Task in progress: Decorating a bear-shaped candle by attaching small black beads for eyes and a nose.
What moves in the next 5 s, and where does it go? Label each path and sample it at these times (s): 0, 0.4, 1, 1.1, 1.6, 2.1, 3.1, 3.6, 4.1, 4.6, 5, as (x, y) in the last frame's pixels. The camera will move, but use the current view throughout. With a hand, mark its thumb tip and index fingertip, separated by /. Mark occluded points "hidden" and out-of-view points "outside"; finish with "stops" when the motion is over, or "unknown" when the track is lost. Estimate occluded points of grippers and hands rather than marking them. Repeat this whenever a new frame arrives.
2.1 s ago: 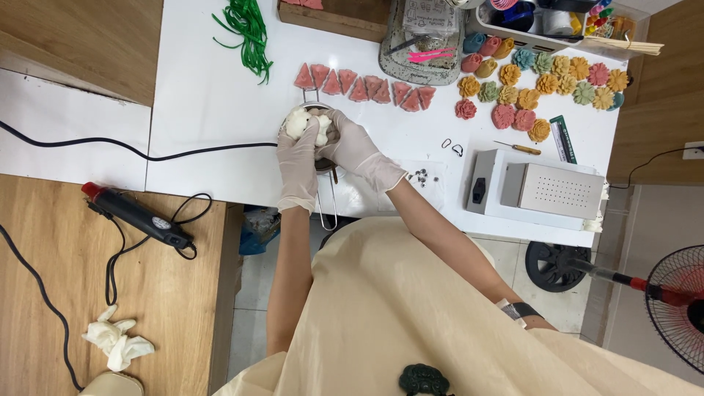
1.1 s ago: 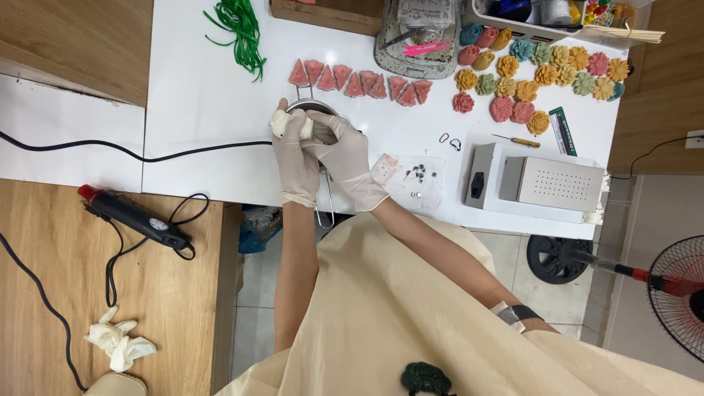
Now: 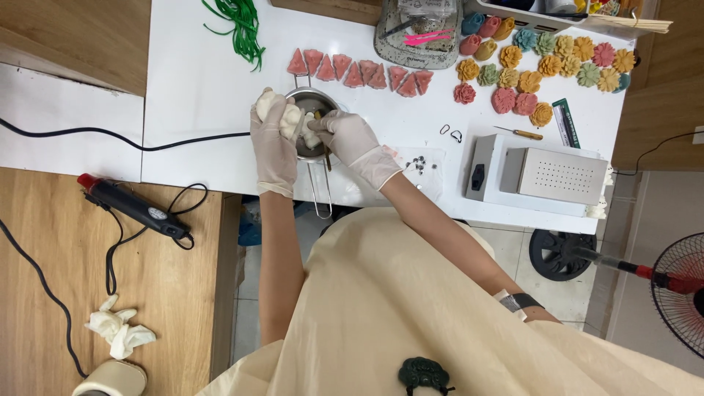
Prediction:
white bear-shaped candle with black eyes: (279, 113) (290, 118) (291, 120) (293, 119) (295, 117) (290, 120) (288, 126) (298, 126) (390, 148) (426, 186) (404, 226)
small white wax bear figure: (311, 132) (318, 132) (321, 119) (318, 113) (320, 119) (321, 125) stops
black hot plate knob: hidden hidden hidden hidden (367, 112) (367, 112) (371, 108) (370, 110) (369, 129) stops
left hand: (278, 102)/(270, 91) (263, 101)/(284, 95) (265, 106)/(288, 100) (266, 106)/(288, 99) (269, 103)/(291, 96) (264, 107)/(286, 99) (262, 115)/(284, 105) (272, 117)/(291, 105) (370, 128)/(391, 123) (411, 168)/(428, 162) (384, 215)/(398, 199)
right hand: (320, 132)/(310, 121) (324, 116)/(308, 100) (317, 121)/(320, 115) (318, 115)/(324, 112) (319, 118)/(320, 115) (380, 121)/(374, 96) (378, 122)/(373, 102) (379, 124)/(372, 104) (516, 147)/(510, 132) (564, 120)/(557, 112) (446, 163)/(440, 159)

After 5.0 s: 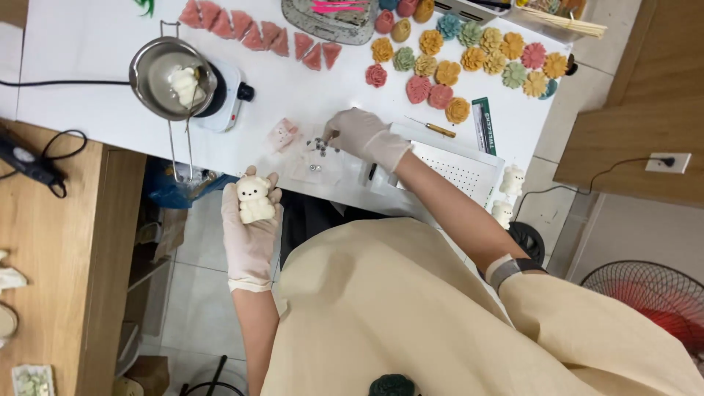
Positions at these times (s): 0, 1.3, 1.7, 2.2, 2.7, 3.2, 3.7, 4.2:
white bear-shaped candle with black eyes: (255, 199) (281, 163) (263, 163) (248, 152) (248, 147) (178, 121) (137, 111) (129, 146)
thin white applicator stick: hidden (298, 142) (289, 146) (313, 126) (321, 123) (341, 116) (318, 129) hidden
left hand: (228, 184)/(254, 170) (259, 146)/(284, 139) (230, 139)/(270, 117) (209, 128)/(259, 105) (211, 126)/(258, 104) (141, 108)/(176, 80) (104, 103)/(126, 76) (93, 138)/(117, 109)
right hand: (335, 142)/(332, 137) (302, 153)/(293, 131) (291, 153)/(287, 140) (316, 132)/(315, 115) (326, 129)/(325, 113) (344, 123)/(342, 108) (325, 135)/(317, 132) (310, 148)/(309, 140)

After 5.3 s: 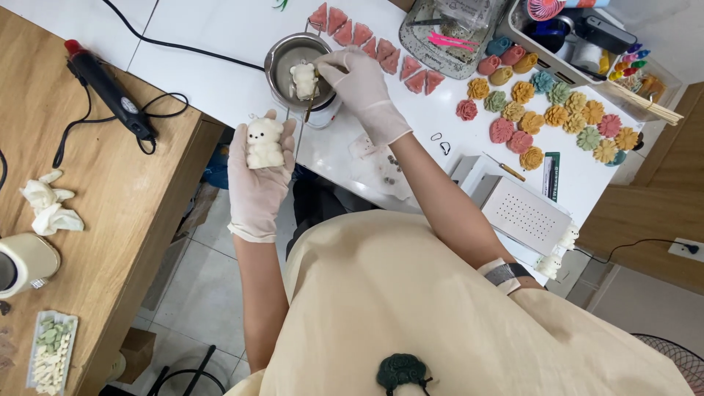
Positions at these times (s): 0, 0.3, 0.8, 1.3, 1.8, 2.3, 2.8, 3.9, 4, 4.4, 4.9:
white bear-shaped candle with black eyes: (264, 143) (315, 145) (389, 149) (399, 152) stops
thin white applicator stick: (329, 66) (372, 92) (421, 141) (419, 147) (418, 148) (418, 148) (418, 148) (417, 150) (417, 150) (416, 148) hidden
left hand: (240, 127)/(272, 113) (293, 129)/(319, 117) (370, 126)/(395, 115) (392, 131)/(407, 118) (392, 130)/(407, 118) (392, 131)/(407, 117) (392, 130)/(407, 117) (386, 127)/(407, 118) (386, 128)/(406, 119) (387, 129)/(403, 120) (396, 133)/(399, 118)
right hand: (323, 70)/(319, 64) (375, 102)/(365, 81) (421, 149)/(425, 132) (422, 150)/(421, 139) (420, 152)/(420, 141) stops

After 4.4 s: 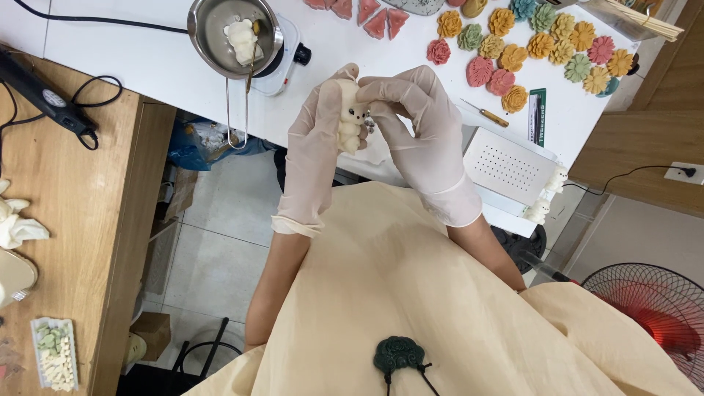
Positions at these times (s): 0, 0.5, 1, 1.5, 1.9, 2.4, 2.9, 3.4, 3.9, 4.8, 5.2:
white bear-shaped candle with black eyes: (348, 114) (346, 113) (345, 115) (344, 114) (308, 119) (295, 124) (300, 124) stops
thin white applicator stick: (368, 106) hidden hidden hidden (362, 93) (324, 97) hidden hidden hidden hidden hidden
left hand: (332, 86)/(354, 72) (341, 91)/(349, 71) (343, 92)/(349, 73) (336, 92)/(349, 75) (282, 89)/(320, 82) (275, 107)/(298, 102) (281, 107)/(305, 105) stops
right hand: (373, 106)/(367, 95) (373, 111)/(365, 97) (370, 115)/(364, 101) (374, 117)/(365, 105) (374, 99)/(364, 88) (330, 101)/(326, 91) (334, 101)/(335, 94) (336, 102)/(334, 88) (329, 98)/(331, 97) (336, 115)/(333, 109) (336, 119)/(333, 109)

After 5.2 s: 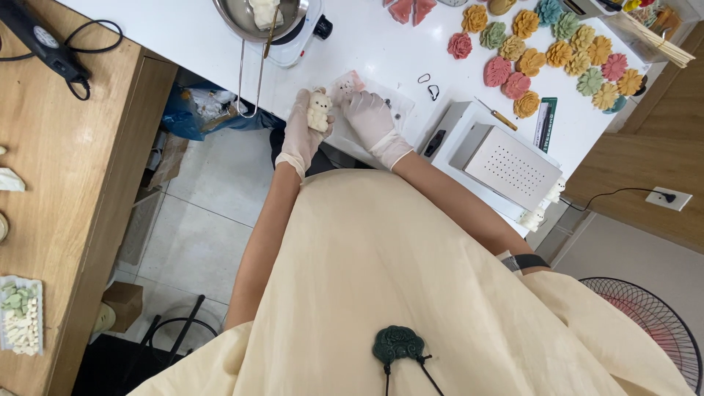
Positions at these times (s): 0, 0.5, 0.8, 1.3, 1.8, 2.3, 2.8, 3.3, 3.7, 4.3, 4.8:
white bear-shaped candle with black eyes: (319, 111) (344, 107) (407, 84) (473, 62) (485, 70) (488, 82) (477, 83) (472, 83) (476, 85) (482, 86) (514, 111)
thin white applicator stick: hidden (411, 86) (475, 81) (494, 96) (524, 93) hidden hidden hidden hidden hidden hidden
left hand: (302, 90)/(325, 92) (322, 74)/(360, 70) (376, 42)/(426, 22) (440, 31)/outside (464, 52)/(483, 0) (491, 67)/(493, 15) (486, 66)/(486, 14) (483, 64)/(481, 16) (483, 66)/(484, 19) (487, 71)/(488, 21) (517, 123)/(511, 55)
right hand: (355, 108)/(354, 97) (420, 93)/(414, 79) (474, 95)/(493, 63) (494, 115)/(521, 98) (528, 101)/(556, 93) (536, 91)/(556, 82) (518, 93)/(531, 83) (511, 97)/(522, 86) (522, 97)/(537, 90) (520, 108)/(533, 97) (531, 137)/(559, 134)

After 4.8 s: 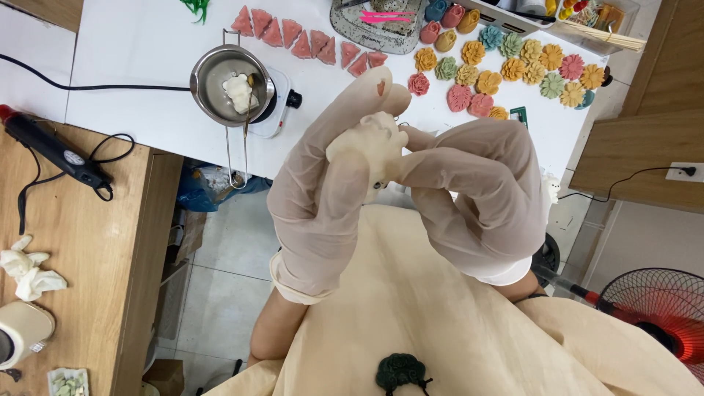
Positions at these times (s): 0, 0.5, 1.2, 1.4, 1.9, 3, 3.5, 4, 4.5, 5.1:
white bear-shaped candle with black eyes: (368, 152) (356, 143) (355, 138) (356, 138) (357, 134) (350, 131) (335, 134) (327, 123) (322, 125) (308, 141)
thin white applicator stick: hidden (403, 148) (378, 150) (375, 152) hidden hidden hidden (342, 124) stops
left hand: (356, 166)/(366, 105) (312, 124)/(355, 74) (321, 130)/(340, 81) (323, 126)/(344, 80) (333, 128)/(347, 89) (323, 120)/(344, 80) (307, 113)/(333, 85) (321, 113)/(328, 103) (316, 113)/(323, 104) (298, 125)/(307, 126)
right hand: (413, 162)/(411, 162) (421, 155)/(436, 137) (399, 157)/(411, 152) (397, 155)/(405, 152) (388, 154)/(395, 150) (386, 140)/(392, 137) (381, 125)/(380, 105) (343, 128)/(339, 118) (344, 127)/(341, 117) (339, 127)/(335, 121)

